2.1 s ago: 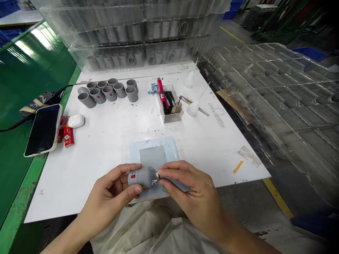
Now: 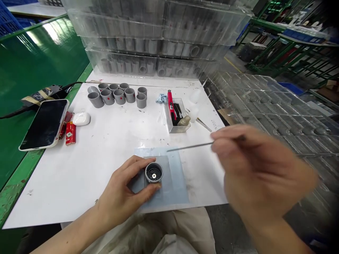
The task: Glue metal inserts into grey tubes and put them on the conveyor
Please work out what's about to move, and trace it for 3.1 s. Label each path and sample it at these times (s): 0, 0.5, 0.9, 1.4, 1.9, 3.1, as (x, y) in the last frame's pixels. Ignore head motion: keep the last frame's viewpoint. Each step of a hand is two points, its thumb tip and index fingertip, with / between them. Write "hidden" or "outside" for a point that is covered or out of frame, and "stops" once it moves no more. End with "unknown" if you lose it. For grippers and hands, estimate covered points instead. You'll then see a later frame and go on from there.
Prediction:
grey plastic tube: (154, 174) (153, 173) (154, 173) (155, 178) (158, 187) (160, 187)
thin metal applicator rod: (204, 144) (166, 164) (189, 159) (195, 112) (204, 180) hidden
left hand: (155, 181)/(158, 161) (156, 181)/(158, 161) (154, 181)/(158, 162) (153, 184)/(160, 165) (154, 192)/(165, 171) (153, 189)/(167, 173)
right hand: (216, 137)/(216, 135) (170, 162)/(165, 162) (197, 154)/(197, 152) (201, 107)/(200, 111) (202, 183)/(203, 181) unknown

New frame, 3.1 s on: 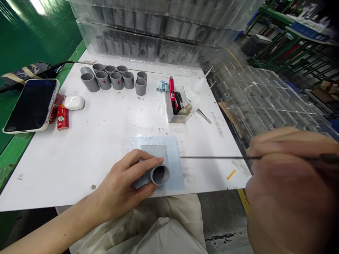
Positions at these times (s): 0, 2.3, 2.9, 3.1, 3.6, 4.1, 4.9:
white glue bottle: (195, 102) (215, 137) (203, 145) (208, 146) (217, 143) (208, 158) (194, 165)
grey plastic tube: (140, 87) (140, 87) (147, 106) (137, 143) (129, 164) (135, 170) (137, 171)
left hand: (151, 176)/(166, 160) (87, 116)/(88, 112) (150, 100)/(140, 111) (138, 128)/(137, 130) (133, 160)/(137, 152) (139, 164)/(139, 158) (144, 170)/(142, 159)

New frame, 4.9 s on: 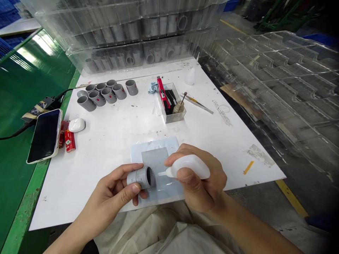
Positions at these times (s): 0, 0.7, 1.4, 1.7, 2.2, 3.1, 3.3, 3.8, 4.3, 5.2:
white glue bottle: (189, 167) (198, 166) (203, 183) (202, 181) (201, 181) (202, 173) (201, 173) (204, 173) (206, 170) (200, 169)
grey plastic tube: (140, 179) (140, 181) (143, 185) (142, 185) (142, 185) (144, 187) (144, 186) (143, 187) (142, 184) (143, 188)
left hand: (141, 180)/(142, 167) (144, 189)/(141, 170) (143, 190)/(143, 176) (143, 192)/(142, 177) (143, 191)/(143, 177) (143, 199)/(146, 186) (143, 198)/(145, 186) (143, 196)/(144, 174) (145, 195)/(142, 177) (143, 199)/(145, 183)
right hand: (178, 170)/(170, 177) (190, 168)/(174, 171) (206, 182)/(183, 173) (204, 181)/(182, 172) (200, 182)/(181, 173) (205, 168)/(183, 170) (204, 168)/(182, 171) (207, 167)/(185, 173) (219, 162)/(187, 167) (204, 161)/(181, 166)

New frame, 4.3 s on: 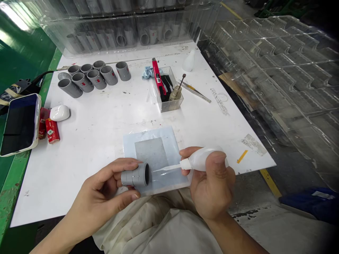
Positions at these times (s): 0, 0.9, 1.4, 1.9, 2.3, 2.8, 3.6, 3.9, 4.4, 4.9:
white glue bottle: (204, 159) (197, 158) (194, 160) (198, 159) (200, 163) (187, 163) (187, 163) (187, 162) (195, 160) (189, 160)
left hand: (139, 187)/(136, 168) (137, 190)/(139, 174) (137, 190)/(139, 175) (135, 187)/(133, 176) (136, 187)/(134, 177) (133, 186)/(130, 184) (132, 187)/(130, 183) (132, 188)/(130, 184) (134, 186)/(134, 173) (133, 185)/(133, 171)
right hand: (219, 151)/(184, 157) (203, 150)/(177, 156) (197, 151)/(175, 159) (203, 148)/(179, 160) (203, 151)/(177, 163) (189, 153)/(168, 168) (187, 154)/(168, 165) (189, 154)/(169, 163) (201, 149)/(177, 161) (195, 149)/(171, 160)

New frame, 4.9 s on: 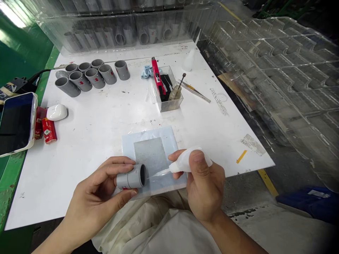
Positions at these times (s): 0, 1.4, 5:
white glue bottle: (189, 161) (195, 159) (186, 86)
left hand: (132, 186)/(132, 171) (134, 188)/(132, 167) (133, 184)/(131, 164)
right hand: (195, 149)/(171, 161) (205, 147)/(177, 159) (214, 142)/(210, 142)

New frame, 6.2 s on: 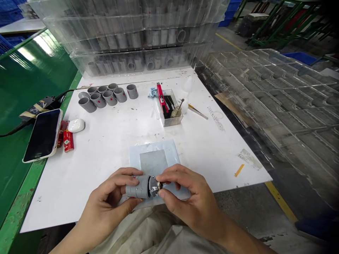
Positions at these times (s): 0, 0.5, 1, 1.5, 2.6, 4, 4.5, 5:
thin metal applicator rod: (181, 105) (181, 105) (181, 105) (181, 105) (181, 101) (174, 150) (179, 101) (175, 158)
grey plastic tube: (138, 187) (138, 187) (138, 188) (139, 183) (152, 166) (155, 165) (149, 163) (150, 172)
round metal insert: (155, 186) (154, 187) (153, 187) (153, 180) (154, 166) (154, 165) (149, 164) hidden
left hand: (137, 197)/(136, 186) (138, 196)/(136, 188) (139, 196)/(135, 190) (139, 191)/(138, 179) (154, 173)/(156, 156) (155, 173)/(154, 154) (149, 170)/(149, 155) (152, 176)/(155, 162)
right hand: (162, 191)/(156, 182) (161, 191)/(154, 182) (159, 193)/(153, 182) (158, 178)/(155, 179) (185, 98)/(183, 103) (188, 147)/(182, 142) (184, 97)/(183, 104) (190, 156)/(183, 149)

